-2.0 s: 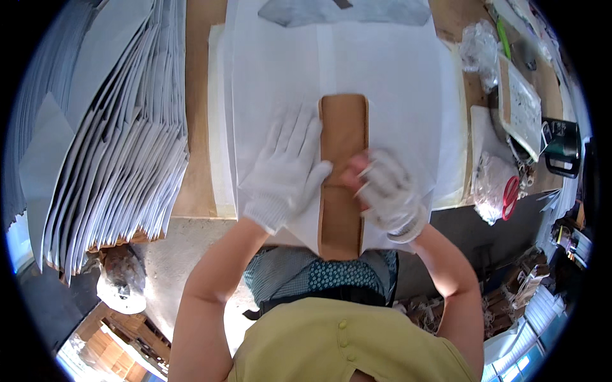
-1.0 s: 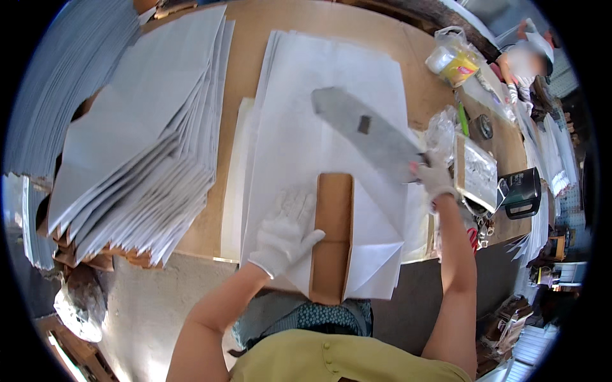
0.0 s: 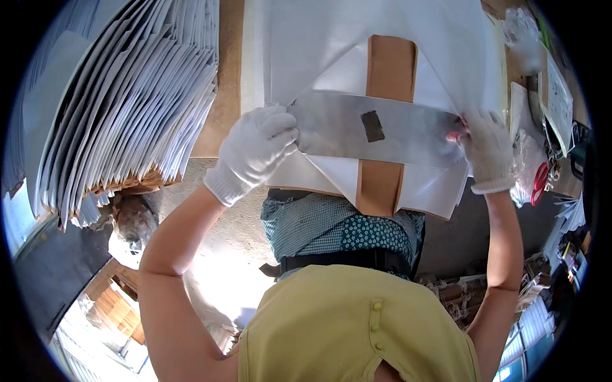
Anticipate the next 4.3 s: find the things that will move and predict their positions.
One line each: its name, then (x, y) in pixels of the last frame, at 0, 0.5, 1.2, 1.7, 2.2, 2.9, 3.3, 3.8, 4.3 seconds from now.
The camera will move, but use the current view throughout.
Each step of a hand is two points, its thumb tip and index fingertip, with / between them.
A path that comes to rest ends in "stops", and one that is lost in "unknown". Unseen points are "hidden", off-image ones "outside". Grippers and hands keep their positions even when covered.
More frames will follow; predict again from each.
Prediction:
flat grey metal template plate: (375, 127) (377, 127) (397, 101) (445, 139) (462, 139) (367, 124) (449, 39) (401, 25) (401, 25)
white paper sack with brown lining: (378, 48) (386, 59) (383, 55) (381, 59) (380, 70) (367, 18) (239, 75) (120, 23) outside
white paper sack with brown lining: hidden hidden hidden hidden hidden hidden outside outside (145, 101)
left hand: (300, 148)/(301, 135) (332, 161)/(336, 154) (346, 105)/(336, 59) (349, 121)/(361, 105) (347, 122)/(349, 96) (267, 132)/(278, 122) (79, 62)/(83, 44) (42, 132)/(47, 132) (260, 148)/(280, 131)
right hand: (461, 134)/(463, 118) (447, 171)/(451, 137) (439, 140)/(451, 88) (435, 150)/(442, 113) (399, 118)/(391, 94) (448, 152)/(458, 117) (509, 86)/(506, 70) (483, 133)/(498, 101) (475, 211)/(477, 200)

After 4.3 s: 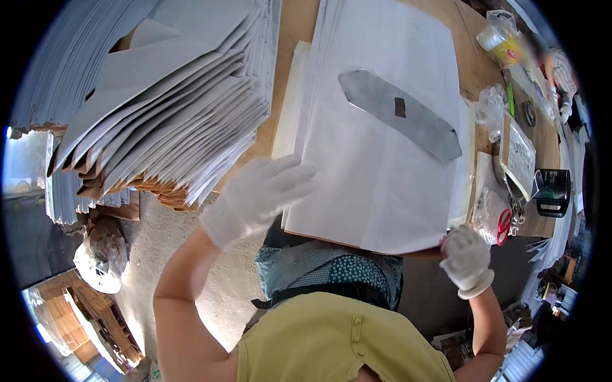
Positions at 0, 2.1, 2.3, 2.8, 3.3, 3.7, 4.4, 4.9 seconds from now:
white paper sack with brown lining: (378, 134) (429, 139) (436, 155) (436, 161) (430, 150) (428, 152) (406, 145) (380, 131)
left hand: (285, 193)/(307, 182) (377, 165)/(401, 147) (373, 227)/(376, 218) (367, 234)/(354, 220) (400, 200)/(398, 191) (408, 186)/(403, 177) (404, 148)/(396, 129) (295, 127)/(325, 132)
right hand: (447, 254)/(448, 245) (441, 175)/(446, 166) (433, 181)/(436, 178) (455, 183)/(452, 172) (446, 207)/(444, 201) (416, 218)/(428, 196) (395, 204)/(413, 174) (377, 169)/(385, 138)

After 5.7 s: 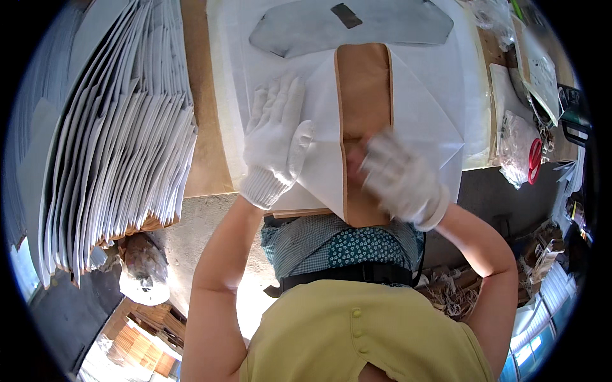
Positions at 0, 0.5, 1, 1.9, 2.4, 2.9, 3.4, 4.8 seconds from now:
flat grey metal template plate: (348, 20) (348, 20) (348, 20) (412, 128) (356, 138) (353, 137) (354, 137) (446, 136)
white paper sack with brown lining: (354, 67) (353, 56) (348, 39) (342, 42) (341, 59) (351, 68) (359, 71) (346, 59)
left hand: (316, 123)/(297, 81) (354, 97)/(338, 51) (328, 147)/(307, 103) (292, 165)/(279, 132) (276, 165)/(276, 149) (308, 176)/(310, 165) (320, 172)/(319, 162) (334, 134)/(330, 110)
right hand: (381, 189)/(364, 170) (364, 169)/(354, 158) (449, 59)/(461, 42) (499, 133)/(497, 114) (445, 133)/(452, 120) (437, 117)/(437, 96) (429, 169)/(435, 144) (375, 126)/(370, 100)

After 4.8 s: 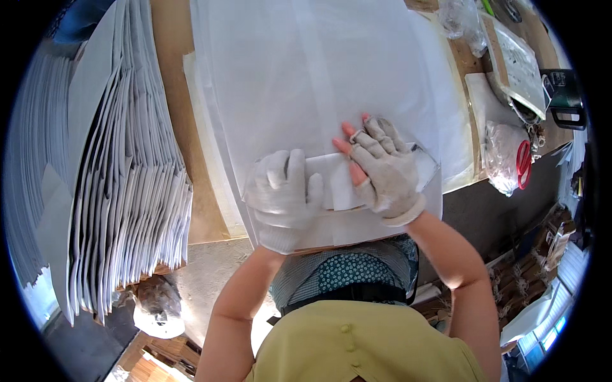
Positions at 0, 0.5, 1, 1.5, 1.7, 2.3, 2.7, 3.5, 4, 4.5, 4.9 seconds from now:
flat grey metal template plate: (423, 164) (331, 173) (379, 83) (313, 68) stops
white paper sack with brown lining: (320, 100) (313, 65) (260, 160) (67, 179) (66, 172) stops
white paper sack with brown lining: hidden hidden (293, 92) (293, 92) (293, 92) (314, 87) (317, 83) (315, 85) (308, 62) (314, 111) (330, 97)
left hand: (314, 178)/(307, 156) (247, 196)/(242, 180) (139, 227)/(133, 211) (54, 238)/(59, 234) (76, 271)/(72, 269) (250, 165)/(248, 180) (251, 158)/(248, 177) (302, 146)/(278, 124) (300, 120)/(297, 92) (345, 260)/(338, 255) (387, 171)/(382, 160)
right hand: (351, 165)/(344, 140) (414, 157)/(410, 130) (450, 88)/(445, 69) (446, 104)/(449, 72) (435, 201)/(432, 165) (488, 115)/(477, 106) (440, 99)/(433, 89) (308, 139)/(304, 110) (428, 100)/(432, 81) (407, 166)/(406, 150) (445, 147)/(439, 140)

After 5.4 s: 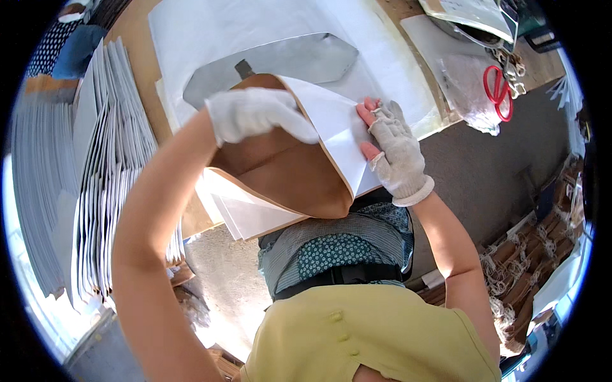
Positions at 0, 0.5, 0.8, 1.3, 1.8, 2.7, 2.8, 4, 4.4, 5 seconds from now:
flat grey metal template plate: (258, 65) (258, 65) (258, 65) (258, 65) (258, 65) (258, 65) (258, 65) (288, 42) (297, 145) (279, 154)
white paper sack with brown lining: (273, 91) (272, 106) (274, 106) (269, 100) (262, 104) (247, 101) (251, 98) (238, 84) (242, 91) (256, 103)
left hand: (311, 128)/(323, 114) (300, 84)/(293, 90) (296, 94)/(282, 101) (288, 98)/(277, 98) (224, 159)/(217, 138) (224, 158)/(218, 135) (234, 157)/(219, 132) (263, 180)/(235, 155) (248, 193)/(232, 174) (260, 203)/(254, 195)
right hand: (362, 143)/(361, 107) (355, 151)/(352, 110) (358, 154)/(349, 117) (341, 150)/(327, 115) (297, 116)/(282, 76) (264, 173)/(253, 154) (292, 137)/(270, 117) (367, 26)/(373, 0) (400, 100)/(395, 80) (360, 97)/(354, 80)

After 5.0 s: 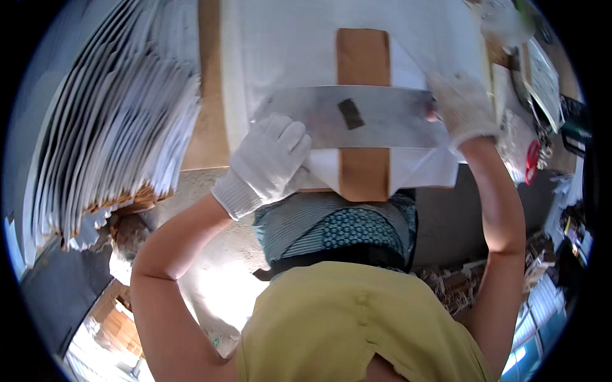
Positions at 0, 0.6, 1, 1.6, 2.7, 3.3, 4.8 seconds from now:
flat grey metal template plate: (351, 116) (348, 118) (367, 90) (269, 116) (345, 107) outside (345, 15)
white paper sack with brown lining: (354, 53) (357, 59) (357, 51) (351, 59) (339, 3) (53, 53) (56, 93)
white paper sack with brown lining: hidden hidden hidden hidden hidden (339, 20) (347, 35)
left hand: (299, 157)/(300, 146) (317, 150)/(318, 139) (330, 96)/(318, 63) (332, 131)/(342, 124) (243, 123)/(261, 113) unknown
right hand: (436, 102)/(440, 86) (426, 150)/(429, 124) (417, 128)/(422, 63) (416, 130)/(415, 99) (433, 118)/(440, 95) (477, 46)/(478, 28) (464, 78)/(457, 78)

